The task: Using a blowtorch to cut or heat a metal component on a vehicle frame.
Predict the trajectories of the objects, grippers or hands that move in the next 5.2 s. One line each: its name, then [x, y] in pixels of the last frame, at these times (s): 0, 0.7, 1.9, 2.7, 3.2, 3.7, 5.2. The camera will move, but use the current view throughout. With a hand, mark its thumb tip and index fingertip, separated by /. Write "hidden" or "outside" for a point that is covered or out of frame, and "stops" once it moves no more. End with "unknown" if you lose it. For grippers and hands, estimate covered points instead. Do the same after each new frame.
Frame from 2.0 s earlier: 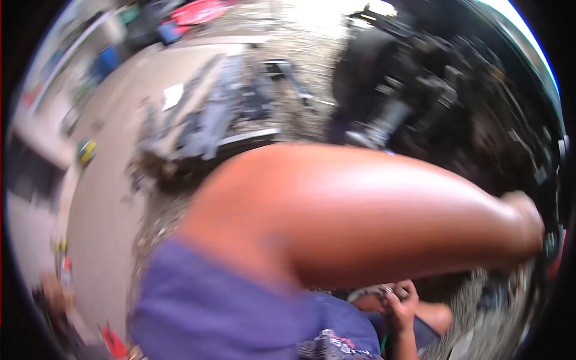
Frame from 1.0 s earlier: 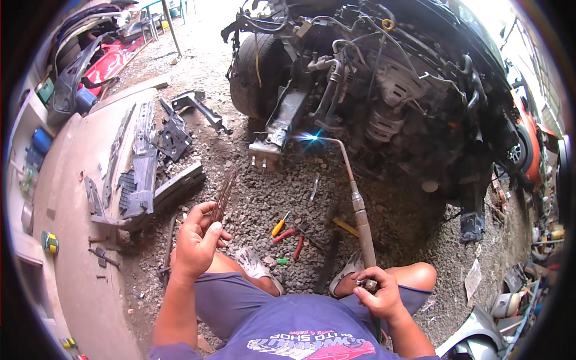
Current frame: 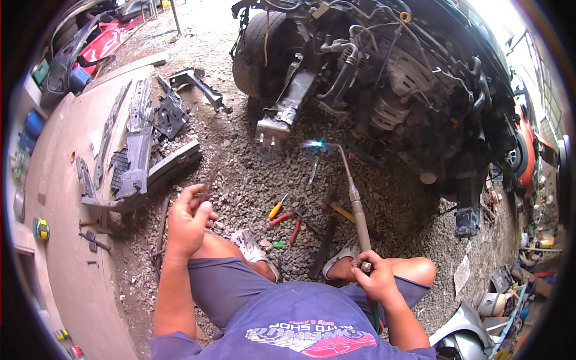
gas blowtorch: [357, 207] [333, 187] [336, 187] stops
bundle of thin welding rods: [210, 183] [246, 140] [262, 144] [261, 143] [261, 141] [261, 142] [256, 136]
left hand: [207, 202]/[205, 188] [233, 162]/[235, 148] [243, 167]/[246, 153] [244, 166]/[247, 151] [244, 165]/[248, 151] [245, 165]/[248, 150] [244, 154]/[246, 142]
right hand: [353, 270]/[358, 265] [337, 269]/[343, 260] [342, 273]/[347, 265] unknown

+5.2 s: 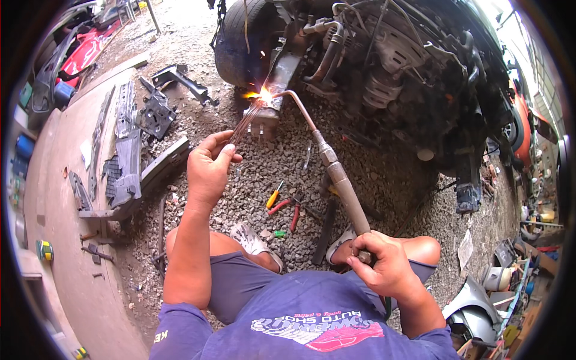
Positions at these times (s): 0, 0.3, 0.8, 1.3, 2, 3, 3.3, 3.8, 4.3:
gas blowtorch: [335, 170] [335, 167] [334, 167] [334, 166] [335, 166] [333, 166] [333, 166] [349, 164] [344, 167]
bundle of thin welding rods: [242, 126] [243, 126] [239, 125] [237, 125] [240, 126] [236, 127] [234, 129] [223, 131] [165, 131]
left hand: [231, 146]/[232, 134] [230, 145]/[232, 133] [228, 144]/[229, 131] [225, 146]/[227, 133] [229, 144]/[230, 132] [225, 148]/[226, 135] [223, 150]/[223, 137] [209, 160]/[210, 141] [151, 174]/[142, 147]
right hand: [351, 259]/[357, 253] [352, 257]/[358, 250] [351, 258]/[357, 250] [353, 260]/[357, 250] [352, 259]/[356, 250] [351, 260]/[356, 250] [351, 260]/[356, 250] [365, 264]/[371, 255] [353, 270]/[360, 262]

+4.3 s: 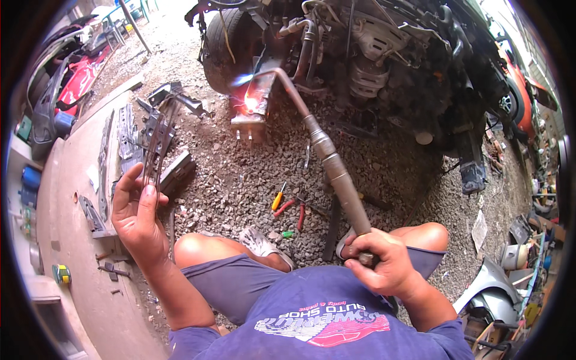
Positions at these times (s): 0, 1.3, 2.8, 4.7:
gas blowtorch: [329, 160] [351, 157] [334, 158] [398, 193]
bundle of thin welding rods: [157, 148] hidden [191, 229] hidden
left hand: [149, 188]/[139, 165] [284, 182]/[286, 144] [186, 168]/[187, 155] [188, 275]/[185, 271]
right hand: [350, 261]/[355, 252] [366, 252]/[371, 239] [378, 250]/[379, 238] [414, 216]/[412, 210]

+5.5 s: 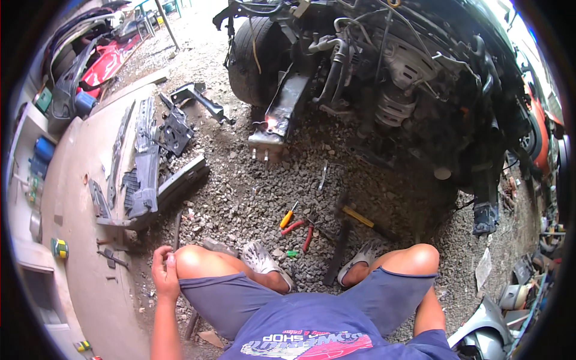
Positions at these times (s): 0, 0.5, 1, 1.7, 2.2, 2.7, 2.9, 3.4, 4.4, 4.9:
yellow-handled hammer: [361, 218] [361, 218] [354, 215] [372, 213] [442, 256] hidden hidden hidden hidden [167, 105]
left hand: [171, 260]/[169, 254] [200, 286]/[196, 290] [282, 239]/[279, 236] [303, 311]/[299, 299] outside outside [76, 300]/[81, 292] [43, 202]/[47, 200] [26, 202]/[29, 200] [32, 209]/[36, 208]
right hand: [418, 254]/[422, 244] [395, 258]/[400, 250] [370, 231]/[369, 225] [393, 231]/[395, 229] [464, 268]/[464, 270] [442, 269]/[447, 257] [398, 271]/[411, 256] [191, 268]/[260, 265] [232, 217]/[263, 231] [198, 167]/[233, 178]

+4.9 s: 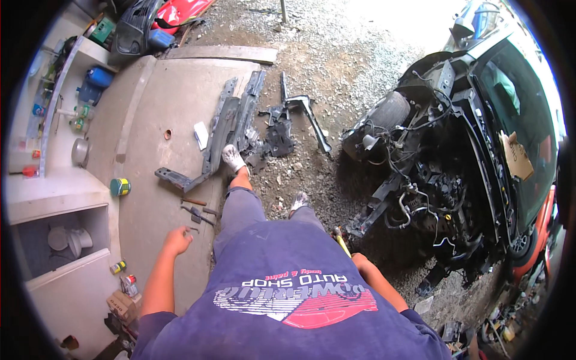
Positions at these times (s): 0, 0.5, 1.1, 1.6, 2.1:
yellow-handled hammer: [343, 245] [334, 250] [294, 262] [259, 283] [254, 271]
left hand: [192, 239]/[188, 231] [194, 229]/[192, 222] [228, 173]/[229, 171] [232, 168]/[233, 169] [254, 137]/[252, 140]
right hand: [343, 264]/[349, 264] [335, 265]/[335, 269] [282, 269]/[283, 274] [248, 282]/[245, 286] [246, 265]/[237, 267]

